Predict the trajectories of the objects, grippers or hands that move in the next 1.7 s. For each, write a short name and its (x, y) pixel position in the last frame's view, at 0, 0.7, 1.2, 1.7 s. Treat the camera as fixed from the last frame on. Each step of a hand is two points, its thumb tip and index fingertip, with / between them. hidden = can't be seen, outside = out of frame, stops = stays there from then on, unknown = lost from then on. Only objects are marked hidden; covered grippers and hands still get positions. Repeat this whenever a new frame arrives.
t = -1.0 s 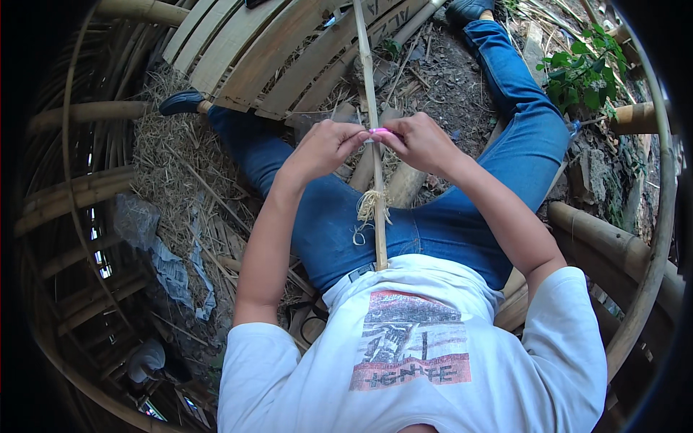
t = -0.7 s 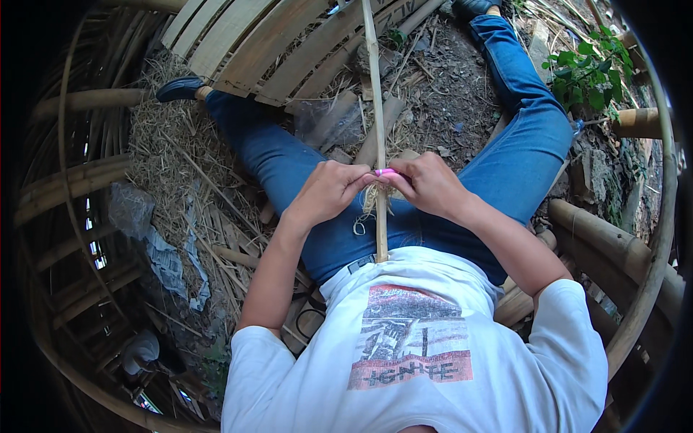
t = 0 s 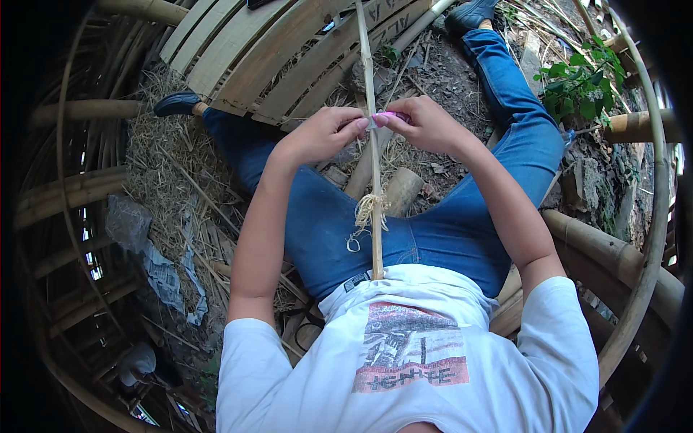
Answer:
pink utility knife: (381, 117) (378, 75) (377, 102) (389, 129)
long thin bamboo strip: (374, 136) (374, 142) (376, 146) (381, 149)
left hand: (367, 123)/(359, 132) (359, 78)/(347, 92) (362, 107)/(345, 118) (375, 134)/(358, 147)
right hand: (380, 115)/(384, 120) (365, 75)/(372, 72) (373, 101)/(379, 103) (386, 129)/(392, 132)

